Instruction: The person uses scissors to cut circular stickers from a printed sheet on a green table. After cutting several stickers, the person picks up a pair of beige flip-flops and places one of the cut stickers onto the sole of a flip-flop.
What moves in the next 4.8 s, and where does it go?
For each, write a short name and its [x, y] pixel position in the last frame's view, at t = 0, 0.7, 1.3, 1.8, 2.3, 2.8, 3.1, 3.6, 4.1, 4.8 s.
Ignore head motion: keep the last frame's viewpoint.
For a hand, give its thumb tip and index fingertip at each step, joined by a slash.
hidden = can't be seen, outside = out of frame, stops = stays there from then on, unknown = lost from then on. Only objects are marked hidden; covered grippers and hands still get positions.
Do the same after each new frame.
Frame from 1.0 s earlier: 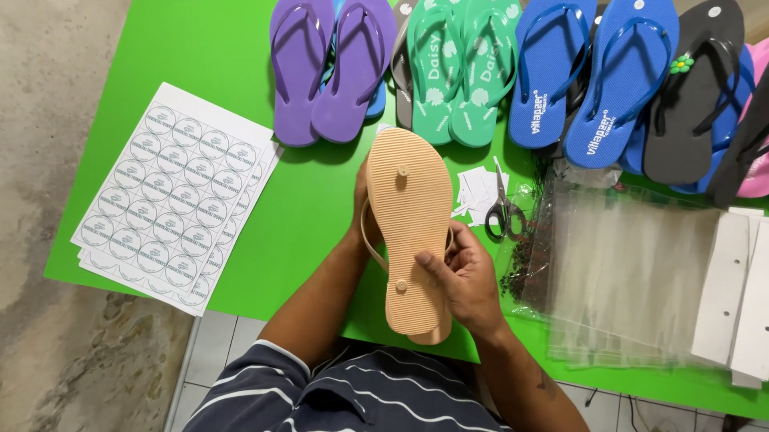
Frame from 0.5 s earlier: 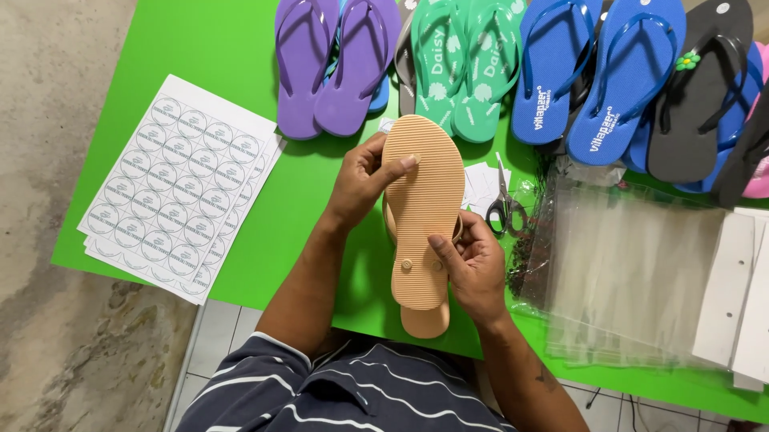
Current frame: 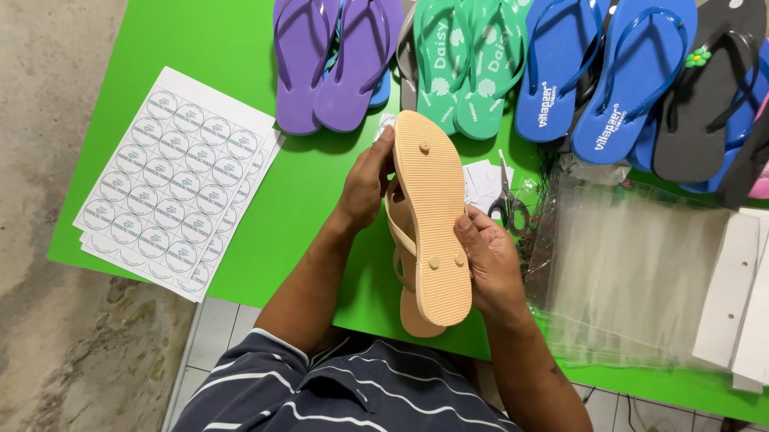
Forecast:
beige flip-flop with green flower: [434, 217] [487, 130] [471, 140] [428, 159] [412, 151] [308, 174] [323, 224] [384, 253] stops
beige flip-flop with pink flower: [410, 270] [410, 270] [410, 270] [410, 270] [410, 270] [410, 270] [435, 239] [531, 231] [509, 195] [517, 170]
left hand: [388, 128]/[423, 153] [460, 185]/[454, 147] [426, 171]/[402, 129] [400, 146]/[394, 109] [371, 124]/[364, 101] [251, 135]/[240, 123] [310, 177]/[302, 158] [388, 173]/[382, 147] [469, 132]/[454, 115] [426, 118]/[429, 95]
right hand: [459, 211]/[443, 203] [492, 188]/[496, 173] [468, 201]/[476, 182] [455, 214]/[466, 190] [443, 216]/[460, 186] [420, 225]/[461, 173] [452, 206]/[451, 192] [489, 183]/[477, 175] [497, 228]/[484, 217] [537, 204]/[532, 169]

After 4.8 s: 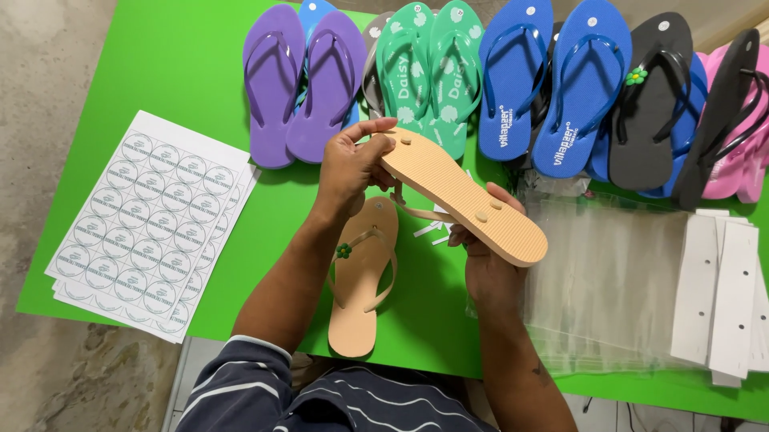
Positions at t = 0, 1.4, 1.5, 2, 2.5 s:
beige flip-flop with pink flower: [457, 196] [425, 183] [417, 185] [418, 191] [458, 227]
left hand: [389, 145]/[391, 124] [331, 103]/[390, 110] [363, 122]/[374, 117] [384, 133]/[391, 123] [368, 265]/[353, 230]
right hand: [499, 220]/[493, 187] [441, 235]/[445, 227] [434, 240]/[435, 235] [455, 227]/[466, 193] [490, 230]/[486, 226]

